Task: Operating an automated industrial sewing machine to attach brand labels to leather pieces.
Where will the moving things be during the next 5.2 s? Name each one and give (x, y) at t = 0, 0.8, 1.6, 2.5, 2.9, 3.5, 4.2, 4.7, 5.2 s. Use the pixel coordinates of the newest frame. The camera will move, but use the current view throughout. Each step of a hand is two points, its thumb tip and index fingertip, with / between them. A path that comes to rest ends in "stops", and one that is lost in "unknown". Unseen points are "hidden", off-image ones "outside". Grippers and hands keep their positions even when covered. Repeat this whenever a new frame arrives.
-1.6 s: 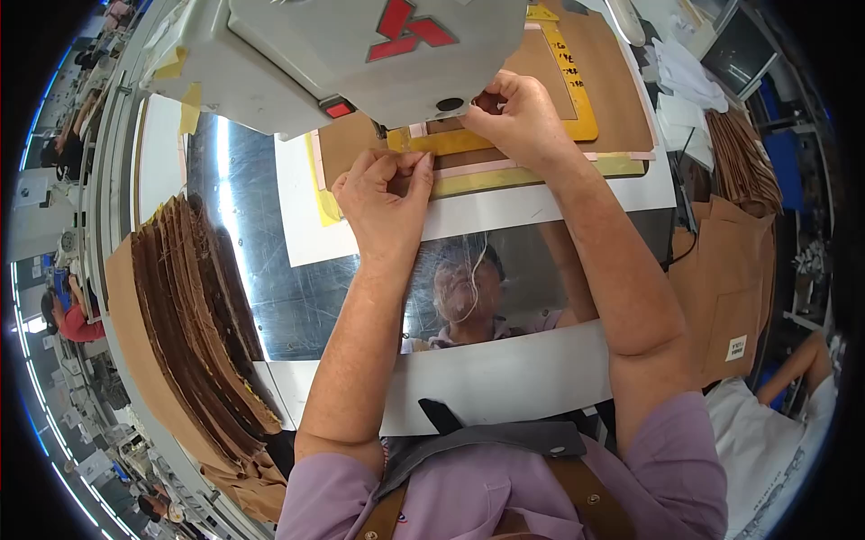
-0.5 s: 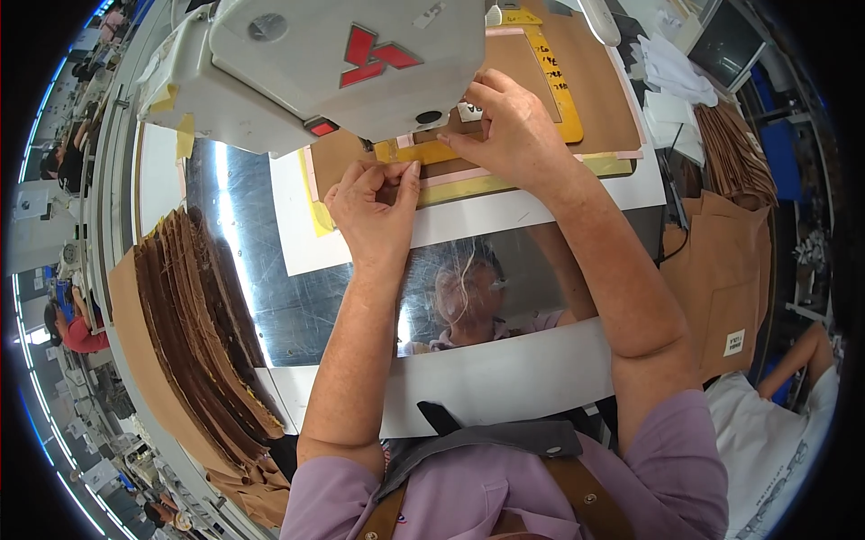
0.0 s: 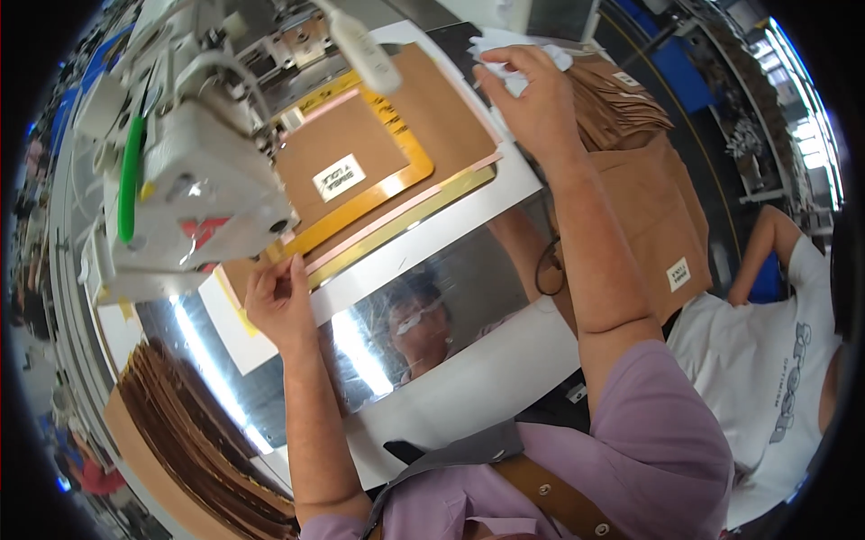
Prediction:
left hand: (295, 259)/(291, 262) (288, 268)/(290, 278) (306, 227)/(278, 224) (309, 219)/(285, 212) (305, 218)/(284, 212) (305, 217)/(277, 209) (231, 296)/(227, 289) (309, 336)/(267, 309) (316, 311)/(280, 282)
right hand: (480, 75)/(486, 61) (560, 58)/(563, 40) (321, 201)/(310, 180) (322, 199)/(316, 188) (325, 200)/(318, 189) (322, 203)/(314, 190) (388, 140)/(386, 122) (487, 126)/(484, 111) (413, 194)/(399, 166)

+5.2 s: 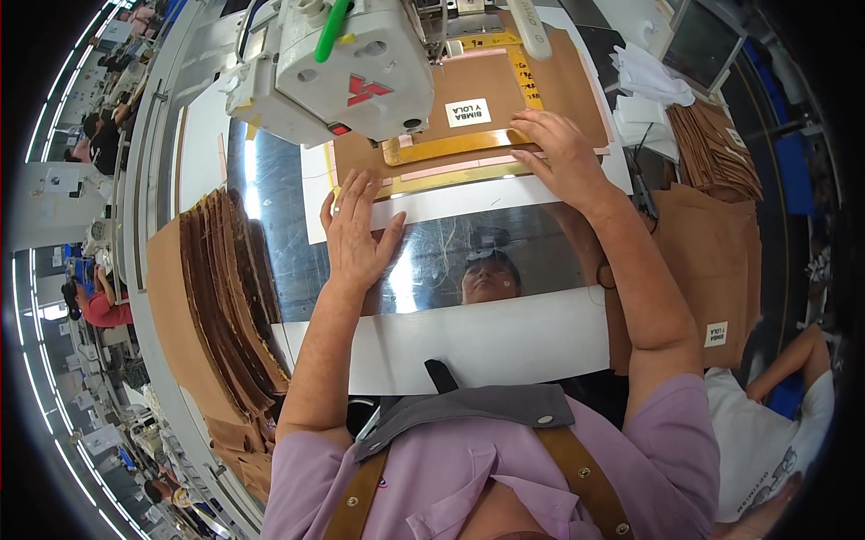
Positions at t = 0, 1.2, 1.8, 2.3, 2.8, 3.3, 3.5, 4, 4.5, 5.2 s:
brown panel with labelled pocket: (464, 90) (463, 90) (446, 120) (444, 112) (455, 115) (454, 110) (453, 105) (454, 106) (453, 125) (468, 151)
left hand: (397, 217)/(377, 181) (427, 184)/(420, 143) (469, 189)/(435, 143) (468, 197)/(435, 143) (482, 190)/(432, 141) (479, 189)/(433, 138) (476, 185)/(430, 136) (475, 185)/(429, 137) (478, 207)/(434, 157) (485, 260)/(443, 194)
right hand: (519, 153)/(516, 126) (443, 155)/(430, 135) (422, 111)/(417, 82) (425, 112)/(417, 80) (428, 115)/(426, 79) (425, 110)/(427, 80) (425, 111)/(427, 79) (425, 108)/(423, 80) (429, 112)/(421, 91) (441, 148)/(429, 124)

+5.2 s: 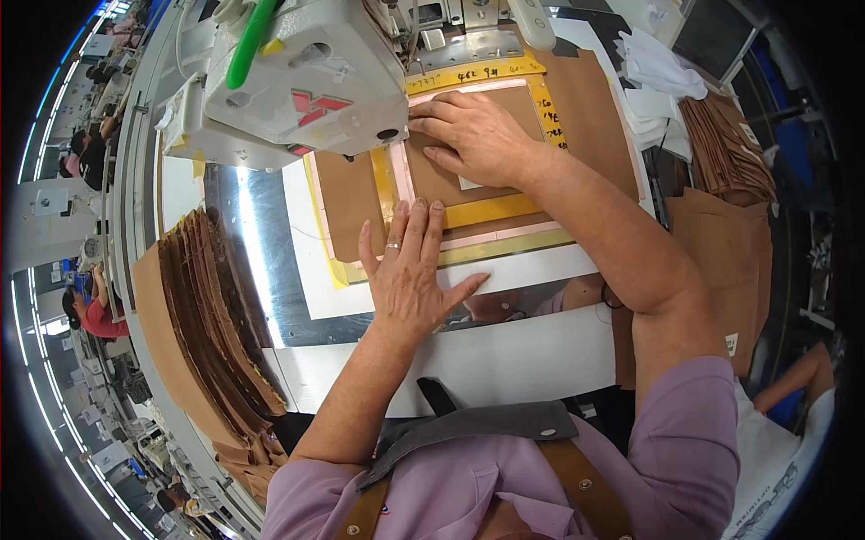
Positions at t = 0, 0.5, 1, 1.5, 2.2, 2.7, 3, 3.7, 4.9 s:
brown panel with labelled pocket: (459, 155) (462, 183) (456, 182) (473, 177) (472, 180) (462, 182) (443, 184) (409, 190) (374, 208)
left hand: (483, 275)/(434, 204) (482, 304)/(439, 237) (437, 196)/(428, 154) (451, 198)/(435, 153) (460, 198)/(445, 156) (445, 200)/(432, 158) (423, 205)/(413, 162) (383, 213)/(370, 168) (411, 205)/(411, 159)
right hand: (430, 151)/(415, 124) (433, 185)/(415, 149) (451, 201)/(447, 152) (477, 202)/(490, 144) (483, 182)/(492, 132) (472, 187)/(478, 136) (456, 191)/(463, 138) (439, 201)/(445, 141) (430, 229)/(424, 188)

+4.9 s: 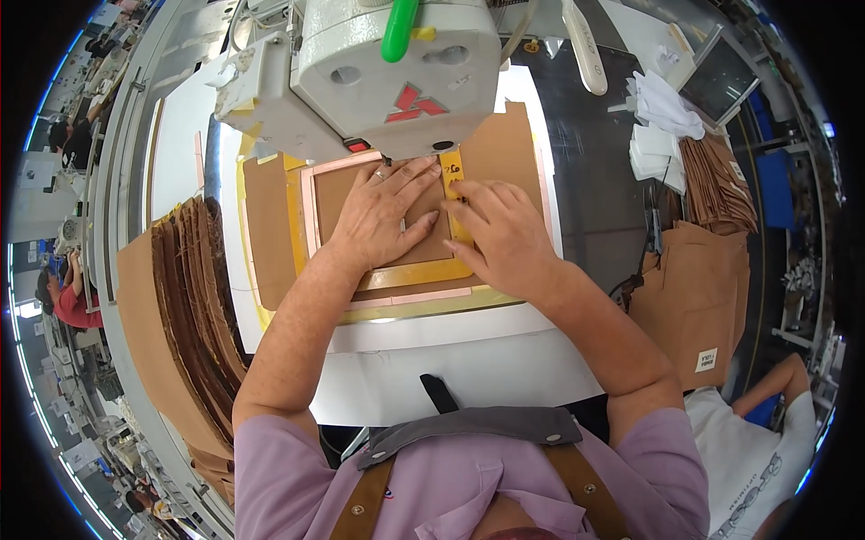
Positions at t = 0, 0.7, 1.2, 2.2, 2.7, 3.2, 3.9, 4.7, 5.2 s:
brown panel with labelled pocket: (395, 216) (388, 217) (391, 217) (381, 214) (382, 215) (397, 218) (410, 208) (400, 224) (400, 226)
right hand: (450, 241)/(450, 201) (460, 292)/(462, 265) (453, 292)/(460, 259) (456, 291)/(453, 253) (459, 291)/(457, 253) (490, 130)/(507, 117) (467, 134)/(483, 140) (437, 233)/(444, 214) (451, 280)/(455, 260)

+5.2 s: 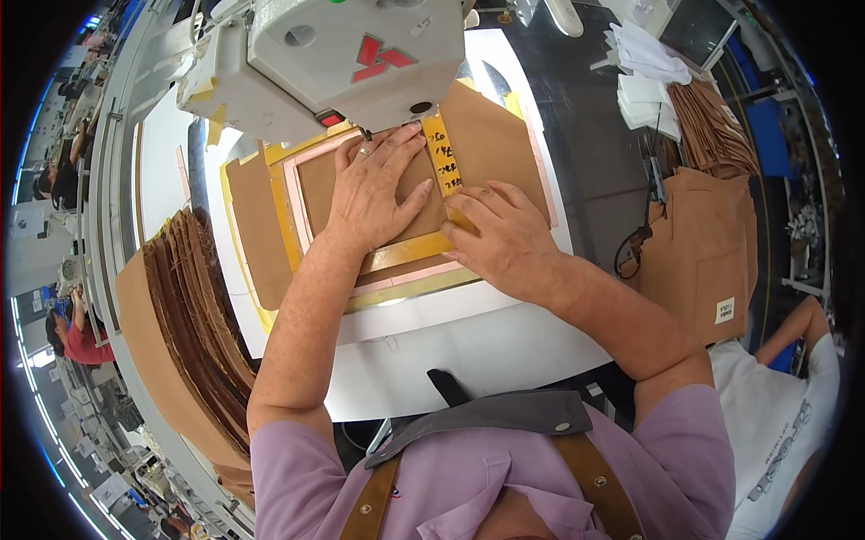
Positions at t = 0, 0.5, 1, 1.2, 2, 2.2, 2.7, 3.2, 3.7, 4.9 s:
brown panel with labelled pocket: (387, 196) (386, 194) (386, 187) (385, 181) (378, 144) (375, 134) (367, 130) (353, 134) (353, 134) (475, 76)
left hand: (421, 185)/(422, 140) (428, 194)/(426, 159) (428, 191)/(424, 151) (427, 186)/(424, 148) (413, 183)/(420, 143) (411, 184)/(418, 143) (397, 176)/(388, 134) (319, 277)/(281, 249) (306, 278)/(272, 261) (376, 184)/(367, 174)
right hand: (452, 253)/(454, 232) (453, 255)/(457, 233) (453, 249)/(455, 228) (450, 243)/(452, 223) (434, 200)/(436, 171) (436, 188)/(435, 152) (435, 162)/(431, 121) (450, 169)/(448, 123) (511, 169)/(519, 134) (577, 111)/(582, 111)

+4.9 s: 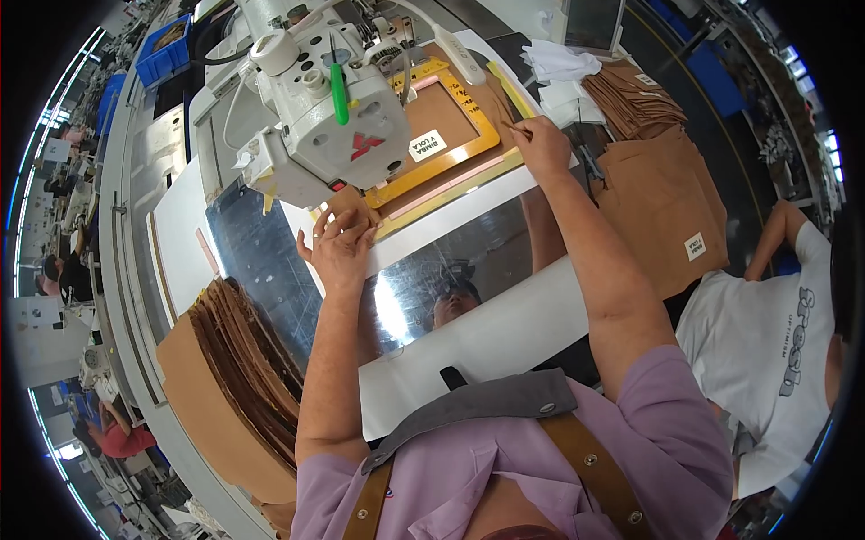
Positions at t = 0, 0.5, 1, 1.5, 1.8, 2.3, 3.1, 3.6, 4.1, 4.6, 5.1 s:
brown panel with labelled pocket: (422, 131) (484, 205) (515, 224) (510, 222) (503, 221) (530, 216) (480, 271) (563, 232) (674, 216) (661, 219) (661, 219)
left hand: (371, 232)/(362, 226) (429, 332)/(424, 317) (463, 339)/(462, 305) (476, 300)/(479, 291) (465, 256)/(467, 261) (501, 270)/(481, 268) (440, 340)/(434, 333) (491, 329)/(510, 307) (632, 296)/(646, 280) (547, 296)/(548, 280) (447, 351)/(440, 334)
right hand: (511, 129)/(516, 128) (578, 183)/(584, 178) (557, 254)/(565, 230) (521, 299)/(521, 270) (508, 274)/(516, 267) (514, 280)/(520, 261) (527, 258)/(513, 252) (601, 183)/(588, 194) (722, 242)/(723, 231) (699, 233)/(697, 221) (592, 127)/(592, 118)

